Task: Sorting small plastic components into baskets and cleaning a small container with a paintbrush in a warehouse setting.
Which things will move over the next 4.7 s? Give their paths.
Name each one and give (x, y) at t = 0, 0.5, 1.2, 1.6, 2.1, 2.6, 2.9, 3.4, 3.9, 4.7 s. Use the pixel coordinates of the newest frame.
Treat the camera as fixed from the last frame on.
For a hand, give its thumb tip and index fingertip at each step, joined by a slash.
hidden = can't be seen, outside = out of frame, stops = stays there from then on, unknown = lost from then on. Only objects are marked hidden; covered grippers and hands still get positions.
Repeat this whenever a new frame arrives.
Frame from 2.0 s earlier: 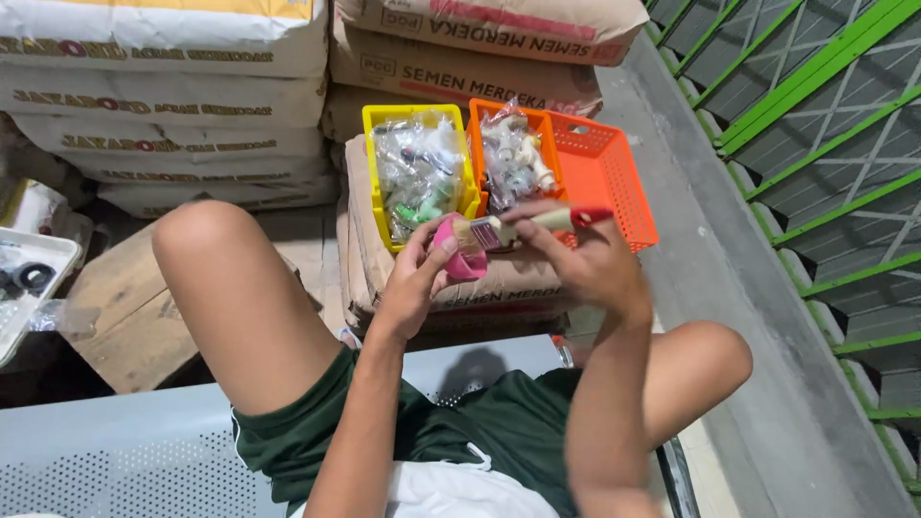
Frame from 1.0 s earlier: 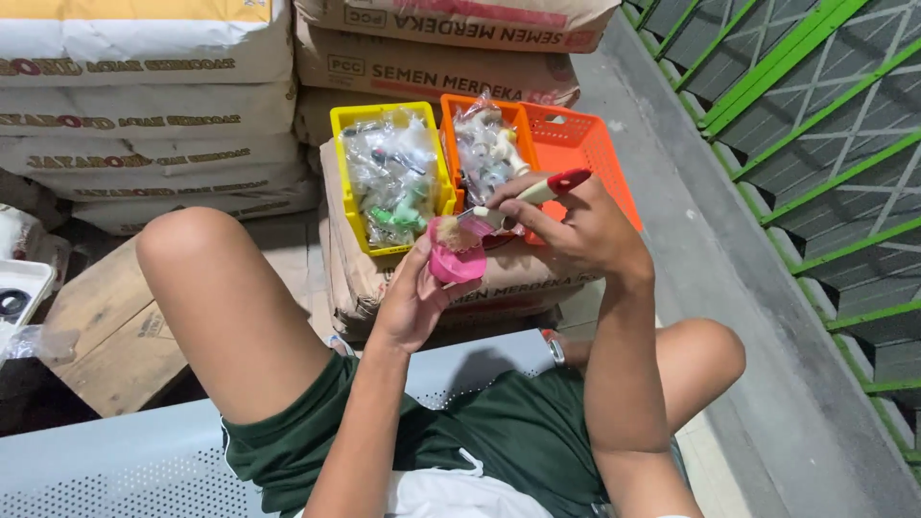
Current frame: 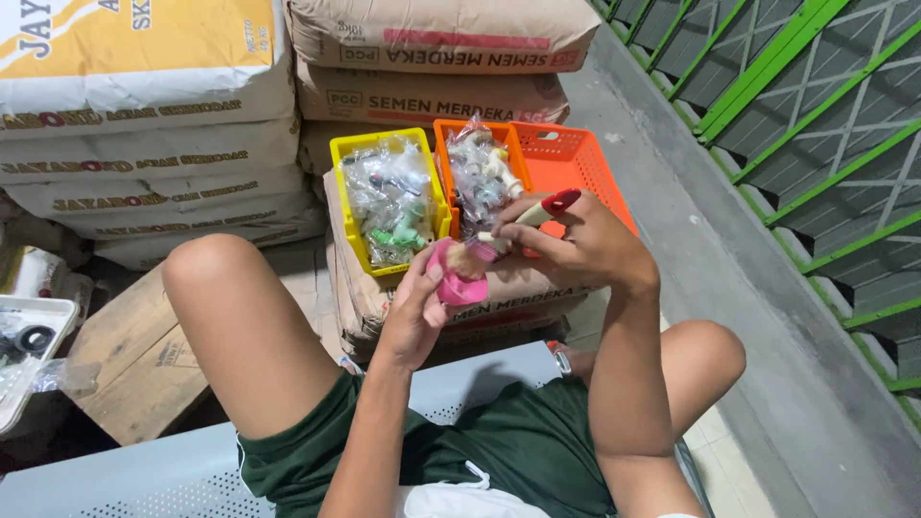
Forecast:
paintbrush with cream and red handle: (514, 229) (511, 252) (527, 256) (538, 268) (533, 245) (532, 288) (529, 282) (532, 274) (532, 252) (518, 252)
left hand: (437, 267)/(446, 240) (424, 268)/(433, 235) (442, 269)/(440, 237) (442, 270)/(442, 230) (432, 267)/(435, 235) (452, 276)/(454, 240) (452, 275)/(454, 240) (450, 280)/(450, 239) (440, 274)/(442, 232) (480, 290)/(405, 216)
right hand: (508, 229)/(494, 232) (500, 260)/(478, 261) (518, 266)/(487, 263) (529, 285)/(501, 279) (533, 259)/(508, 246) (531, 305)/(503, 295) (520, 297)/(494, 287) (529, 286)/(498, 275) (531, 267)/(501, 251) (515, 262)/(490, 251)

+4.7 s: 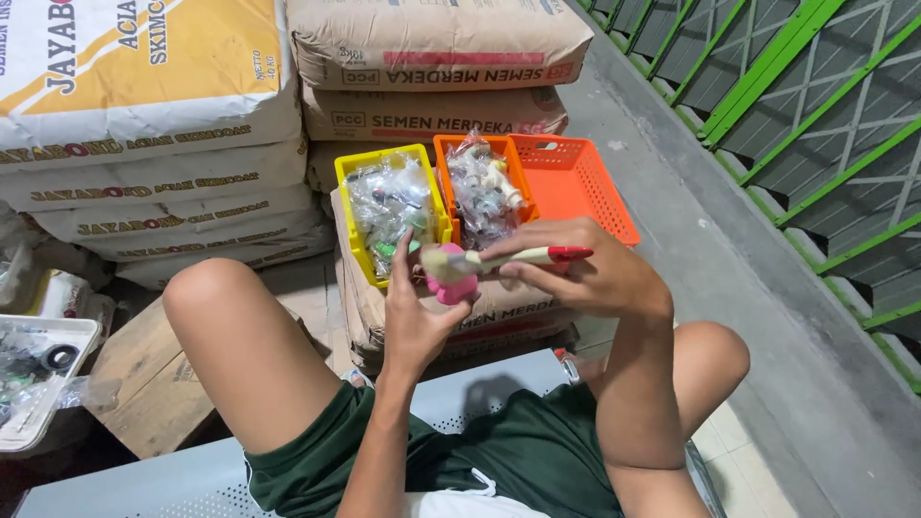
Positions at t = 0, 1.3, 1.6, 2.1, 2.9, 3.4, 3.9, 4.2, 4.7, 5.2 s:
small pink plastic cup: (452, 278) (445, 279) (440, 275) (446, 280) (445, 294) (448, 296) (442, 290) (443, 284) (454, 280) (460, 281)
paintbrush with cream and red handle: (507, 259) (515, 258) (514, 258) (525, 258) (526, 271) (526, 282) (523, 288) (530, 263) (534, 250) (546, 262)
left hand: (477, 299)/(403, 229) (420, 280)/(429, 244) (417, 277)/(425, 241) (420, 284)/(430, 240) (411, 300)/(436, 245) (427, 313)/(440, 245) (403, 298)/(433, 240) (398, 284)/(438, 240) (417, 279)/(441, 236) (423, 281)/(447, 238)
right hand: (504, 268)/(480, 258) (511, 270)/(482, 261) (509, 274)/(479, 261) (525, 268)/(499, 262) (527, 288)/(496, 277) (524, 296)/(495, 288) (523, 307)/(496, 298) (532, 275)/(508, 264) (531, 255)/(513, 246) (554, 273)/(528, 258)

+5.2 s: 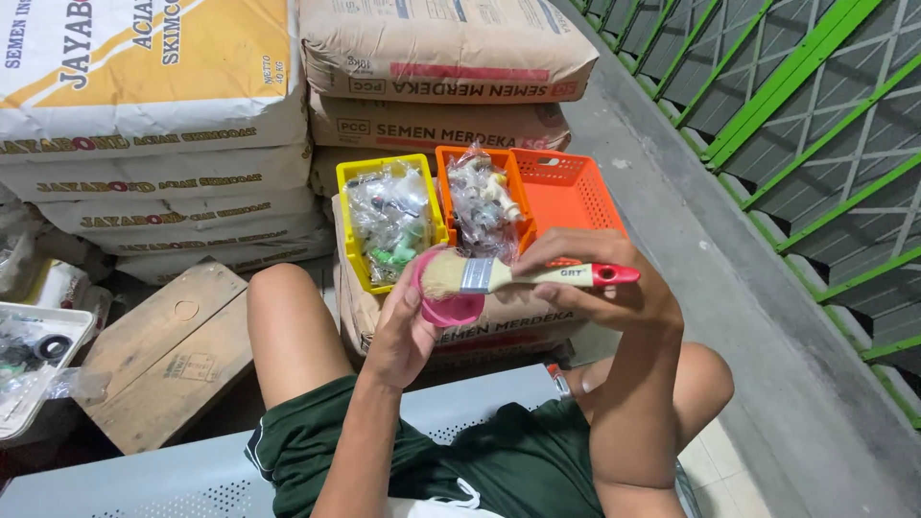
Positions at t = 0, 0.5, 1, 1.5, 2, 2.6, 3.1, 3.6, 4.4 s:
small pink plastic cup: (448, 291) (444, 290) (447, 284) (430, 275) (421, 273) (441, 279) (434, 274) (438, 280) (436, 273)
paintbrush with cream and red handle: (530, 275) (528, 256) (526, 256) (506, 273) (497, 266) (505, 268) (503, 268) (510, 257) (491, 263)
left hand: (410, 289)/(438, 247) (411, 292)/(436, 246) (416, 288)/(435, 245) (395, 274)/(422, 239) (395, 277)/(403, 241) (425, 286)/(425, 245) (418, 280)/(414, 240) (430, 290)/(422, 236) (463, 303)/(397, 230)
right hand: (537, 286)/(512, 270) (532, 259)/(510, 244) (529, 258)/(506, 253) (510, 280)/(484, 276) (506, 275)/(478, 270) (505, 281)/(480, 276) (505, 275)/(479, 272) (514, 260)/(490, 253) (492, 267)/(476, 258)

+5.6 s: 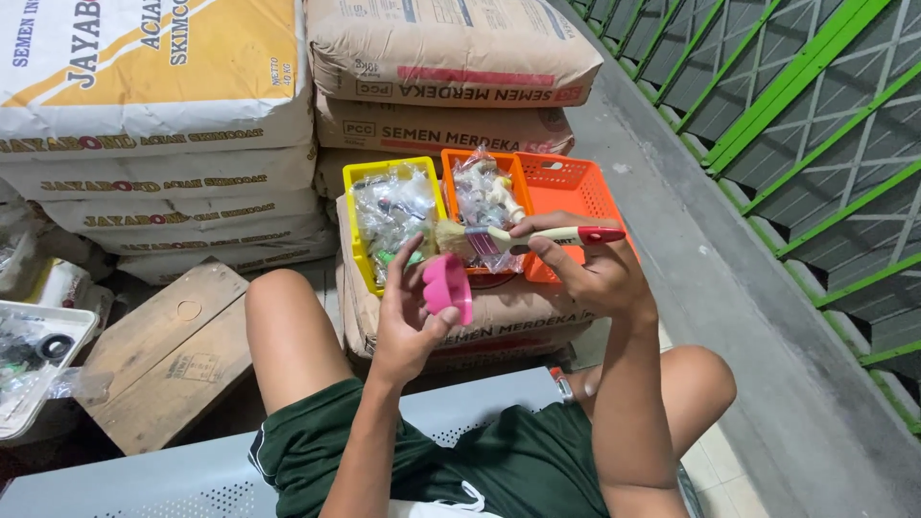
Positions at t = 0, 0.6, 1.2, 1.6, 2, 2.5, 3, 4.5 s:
paintbrush with cream and red handle: (530, 237) (519, 257) (507, 260) (511, 262) (523, 261) (532, 257) (529, 254) (523, 261)
left hand: (461, 315)/(417, 236) (430, 297)/(412, 239) (431, 286)/(411, 239) (425, 282)/(409, 236) (434, 286)/(416, 235) (441, 300)/(431, 239) (438, 299)/(427, 245) (435, 291)/(428, 241)
right hand: (534, 240)/(515, 232) (522, 262)/(502, 255) (511, 263)/(487, 261) (514, 266)/(490, 264) (527, 263)/(502, 264) (538, 256)/(514, 254) (539, 265)/(510, 260) (526, 268)/(501, 263)

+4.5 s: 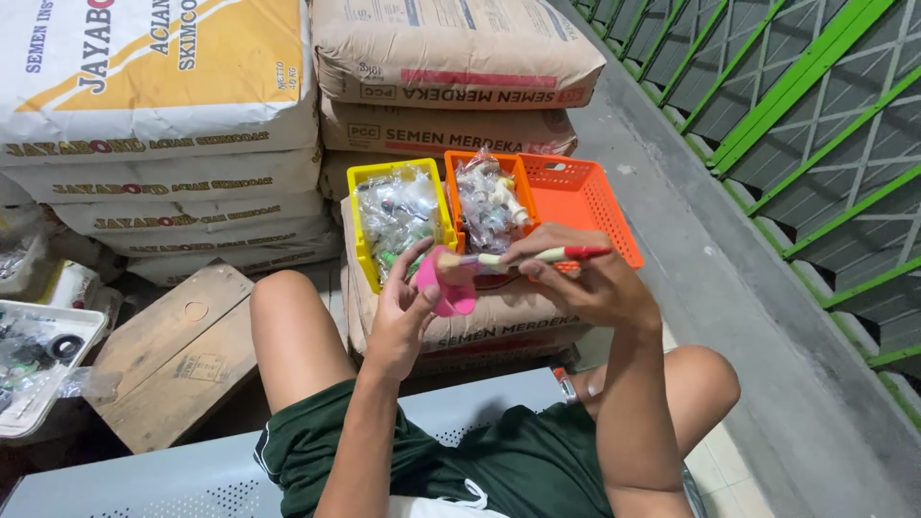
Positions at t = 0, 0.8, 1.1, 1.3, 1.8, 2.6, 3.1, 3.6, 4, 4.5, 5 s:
small pink plastic cup: (446, 283) (437, 282) (424, 276) (439, 281) (441, 279) (443, 275) (444, 271) (444, 269) (439, 271) (445, 280) (447, 270)
paintbrush with cream and red handle: (522, 258) (519, 260) (511, 281) (513, 261) (516, 271) (528, 260) (531, 254) (539, 271) (525, 283) (515, 287) (525, 292)
left hand: (436, 287)/(429, 239) (418, 289)/(423, 239) (401, 282)/(407, 239) (424, 285)/(425, 243) (430, 282)/(422, 243) (431, 277)/(425, 240) (424, 268)/(435, 238) (417, 272)/(437, 243) (412, 277)/(431, 245) (418, 276)/(437, 249) (422, 265)/(443, 239)
right hand: (525, 265)/(501, 260) (521, 266)/(497, 262) (510, 287)/(488, 290) (514, 271)/(492, 266) (515, 274)/(489, 275) (529, 266)/(507, 254) (532, 255)/(512, 244) (546, 270)/(533, 259) (527, 280)/(512, 272) (520, 286)/(502, 283) (536, 295)/(517, 287)

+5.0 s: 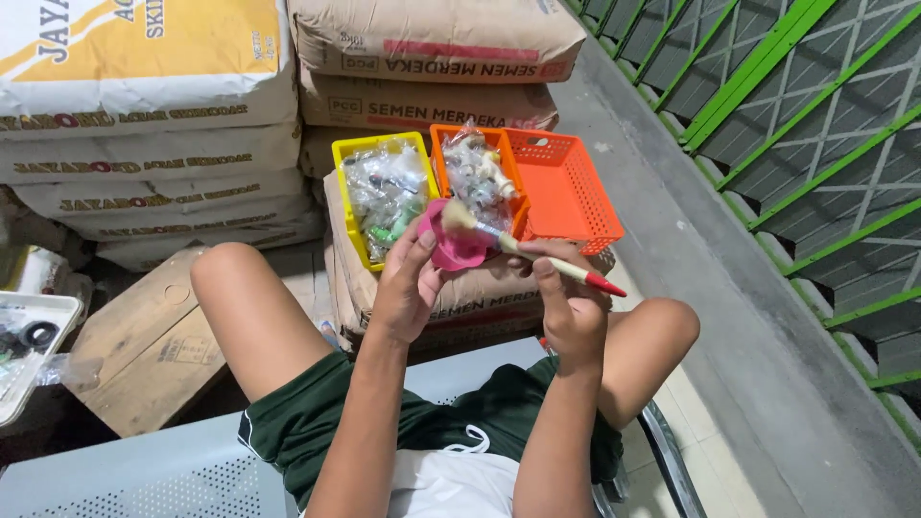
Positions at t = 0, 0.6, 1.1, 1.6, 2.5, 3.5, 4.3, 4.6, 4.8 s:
small pink plastic cup: (453, 237) (464, 240) (450, 240) (447, 243) (439, 242) (442, 250) (447, 255) (440, 256) (427, 249)
paintbrush with cream and red handle: (532, 253) (543, 253) (529, 256) (527, 258) (517, 245) (515, 254) (530, 252) (524, 252) (512, 255)
left hand: (430, 231)/(447, 208) (440, 239)/(453, 218) (427, 240)/(441, 215) (427, 243)/(437, 217) (433, 235)/(434, 217) (441, 244)/(434, 220) (452, 262)/(445, 227) (447, 262)/(439, 226) (430, 251)/(427, 221)
right hand: (544, 255)/(524, 250) (554, 254)/(534, 242) (539, 255)/(525, 243) (543, 258)/(522, 252) (532, 239)/(512, 241) (524, 243)/(505, 247) (541, 241)/(517, 247) (532, 245)/(511, 250) (531, 241)/(505, 252)

